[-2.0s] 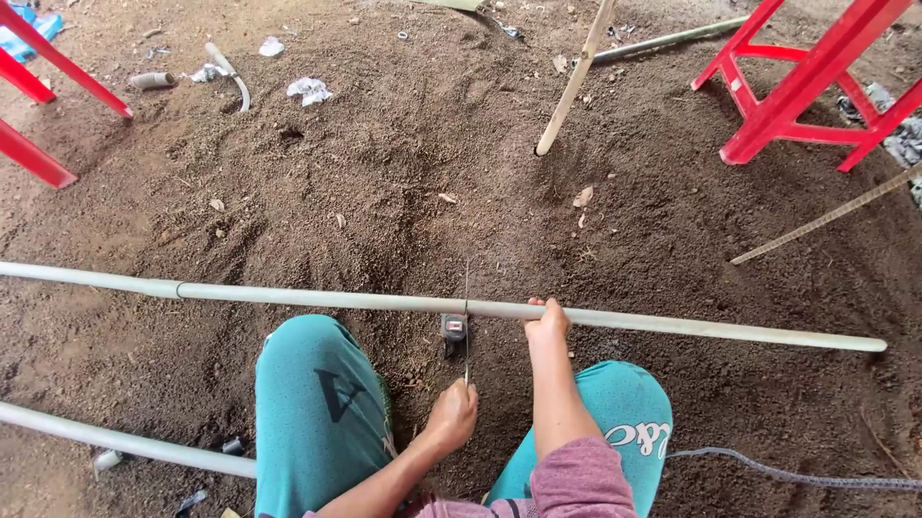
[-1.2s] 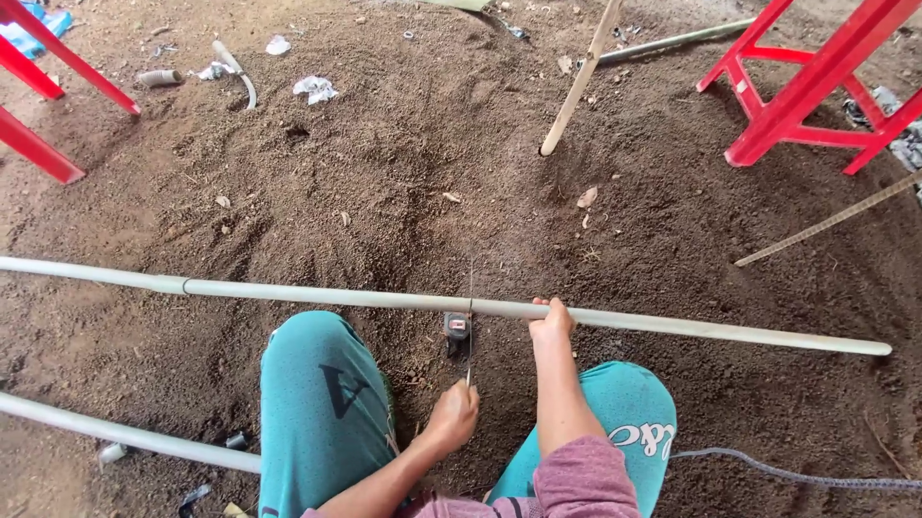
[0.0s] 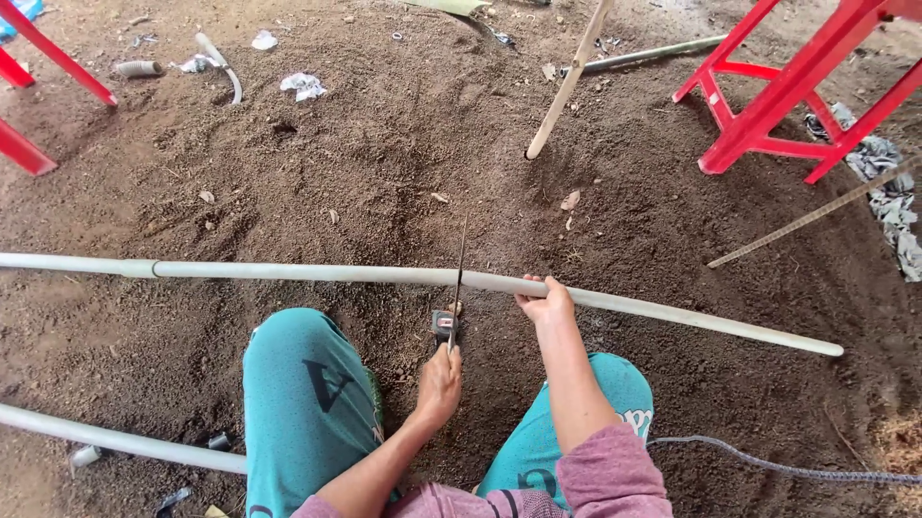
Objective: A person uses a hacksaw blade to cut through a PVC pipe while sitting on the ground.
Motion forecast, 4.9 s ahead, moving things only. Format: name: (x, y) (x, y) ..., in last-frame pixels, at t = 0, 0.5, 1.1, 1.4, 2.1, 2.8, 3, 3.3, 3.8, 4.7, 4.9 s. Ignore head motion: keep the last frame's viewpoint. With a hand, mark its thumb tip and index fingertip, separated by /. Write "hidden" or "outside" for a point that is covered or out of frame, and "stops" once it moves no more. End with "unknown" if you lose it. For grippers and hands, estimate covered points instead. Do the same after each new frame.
long PVC pipe with a socket joint: (426, 276) (432, 294) (431, 310) (434, 308) (424, 298) (426, 297) (425, 301) (423, 309) (418, 311) (415, 314) (423, 311)
hacksaw blade: (460, 285) (378, 239) (349, 237) (361, 228) (458, 280) (463, 304) (463, 288) (461, 286) (452, 289) (451, 282) (459, 314)
left hand: (454, 349)/(458, 366) (405, 304)/(418, 310) (395, 292)/(405, 288) (401, 291)/(412, 297) (450, 350)/(458, 356) (472, 373)/(469, 385) (456, 352)/(461, 361) (456, 351)/(462, 363) (464, 350)/(461, 365) (464, 350)/(458, 364) (464, 377)/(460, 393)
right hand: (554, 280)/(546, 279) (562, 281)/(557, 289) (552, 287)/(549, 291) (557, 285)/(554, 289) (559, 282)/(551, 289) (557, 284)/(551, 291) (555, 282)/(547, 291) (552, 294)/(545, 300) (549, 295)/(543, 303) (546, 296)/(538, 304) (552, 295)/(547, 298)

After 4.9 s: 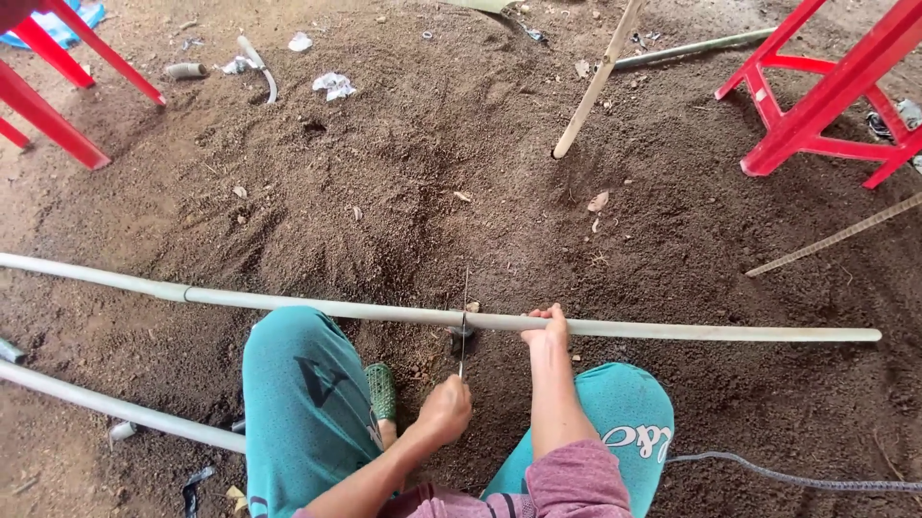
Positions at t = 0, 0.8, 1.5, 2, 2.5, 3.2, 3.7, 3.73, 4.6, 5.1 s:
hacksaw blade: (464, 322) (462, 316) (459, 295) (456, 301) (456, 304) (455, 299) (457, 297) (457, 297) (473, 302) (473, 314)
left hand: (465, 386)/(461, 403) (463, 381)/(461, 398) (460, 360)/(463, 371) (457, 364)/(461, 377) (460, 371)/(458, 384) (453, 362)/(451, 377) (456, 351)/(458, 373) (458, 356)/(458, 377) (472, 363)/(470, 378) (480, 376)/(475, 389)

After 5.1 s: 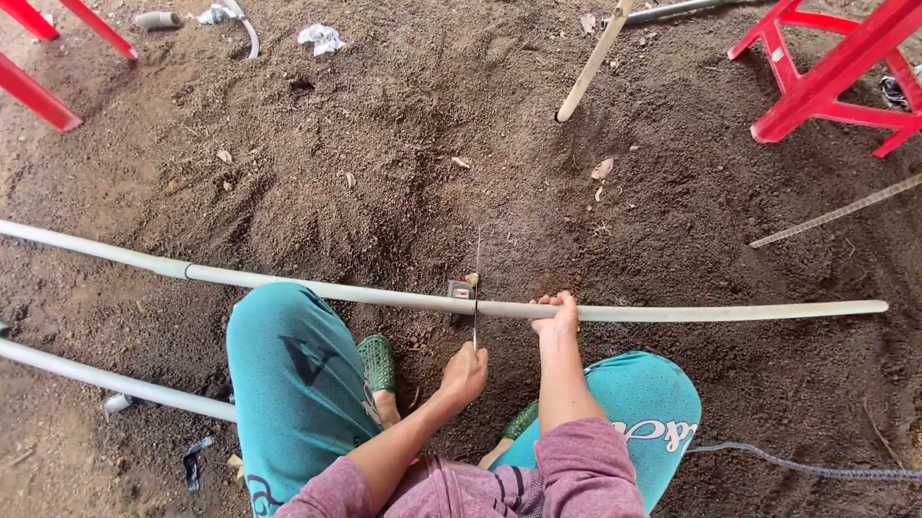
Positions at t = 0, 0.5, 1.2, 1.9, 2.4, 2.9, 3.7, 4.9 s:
hacksaw blade: (477, 289) (477, 299) (476, 301) (467, 287) (466, 301) (469, 315) stops
left hand: (485, 352)/(479, 365) (483, 356)/(478, 368) (484, 362)/(481, 375) (473, 346)/(469, 357) (475, 364)/(472, 380) (473, 379)/(467, 394) (481, 378)/(478, 397) (477, 372)/(481, 390)
right hand: (563, 290)/(564, 298) (555, 302)/(544, 310) (543, 301)/(543, 307) (532, 292)/(531, 299) (535, 289)/(534, 298) (535, 290)/(536, 300) (543, 293)/(540, 295) (535, 289)/(534, 301)

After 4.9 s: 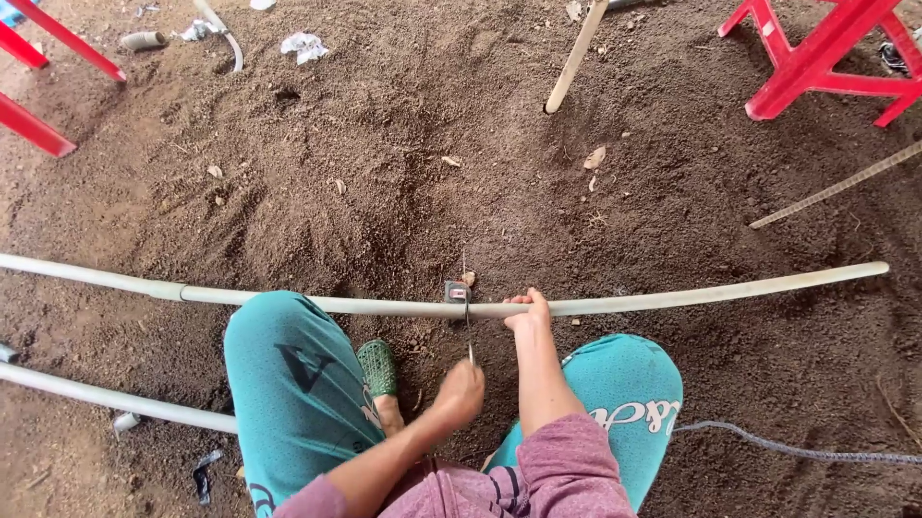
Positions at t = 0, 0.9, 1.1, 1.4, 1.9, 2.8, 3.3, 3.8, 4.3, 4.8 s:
hacksaw blade: (468, 314) (472, 324) (469, 301) (471, 315) (466, 297) (466, 297) (463, 295) (463, 304) (470, 316) (470, 309)
left hand: (477, 373)/(482, 390) (479, 392)/(476, 405) (469, 362)/(470, 380) (476, 382)/(477, 399) (461, 365)/(469, 374) (465, 354)/(465, 371) (465, 356)/(468, 367) (469, 373)/(471, 385) (478, 386)/(478, 404) (475, 378)/(476, 398)

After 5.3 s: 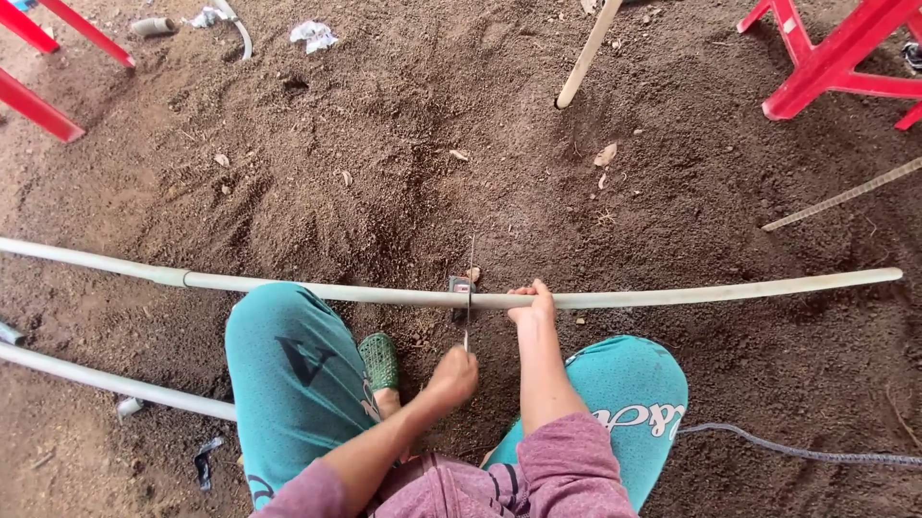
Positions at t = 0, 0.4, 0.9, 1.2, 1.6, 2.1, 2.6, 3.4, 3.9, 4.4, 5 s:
hacksaw blade: (470, 294) (470, 297) (471, 285) (471, 301) (472, 308) (469, 300) (470, 285) (471, 291) (470, 301) (473, 295) (463, 267)
left hand: (472, 358)/(475, 373) (473, 363)/(473, 380) (471, 349)/(473, 369) (474, 370)/(475, 387) (478, 374)/(478, 391) (470, 367)/(474, 378) (469, 349)/(467, 365) (469, 356)/(468, 367) (470, 375)/(473, 390) (473, 369)/(473, 383) (456, 338)/(463, 344)
right hand: (541, 279)/(539, 291) (540, 279)/(539, 289) (540, 282)/(537, 285) (543, 283)/(540, 286) (545, 283)/(540, 285) (539, 282)/(537, 294) (540, 280)/(537, 290) (542, 277)/(539, 281) (560, 278)/(557, 279) (571, 266)/(564, 268) (564, 262)/(557, 275)

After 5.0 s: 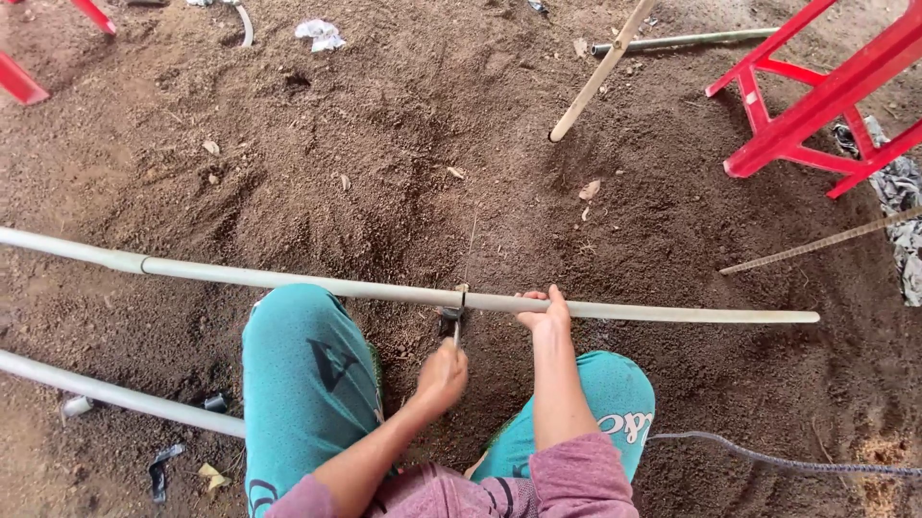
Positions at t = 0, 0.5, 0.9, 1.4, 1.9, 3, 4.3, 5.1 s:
long PVC pipe with a socket joint: (428, 296) (413, 294) (414, 294) (419, 297) (417, 301) (422, 304) (407, 293) (413, 300)
hacksaw blade: (467, 282) (448, 286) (451, 292) (454, 305) (453, 300) (458, 311) (450, 297) (453, 303)
left hand: (455, 351)/(461, 358) (451, 355)/(456, 361) (456, 358)/(458, 371) (460, 381)/(458, 392) (457, 370)/(456, 381) (466, 389)/(460, 401) (444, 368)/(447, 375) (455, 374)/(452, 384)
right hand: (557, 285)/(552, 297) (543, 279)/(534, 286) (542, 283)/(534, 284) (547, 285)/(539, 287) (545, 288)/(537, 291) (547, 292)/(541, 294) (533, 282)/(528, 288) (537, 289)/(532, 292)

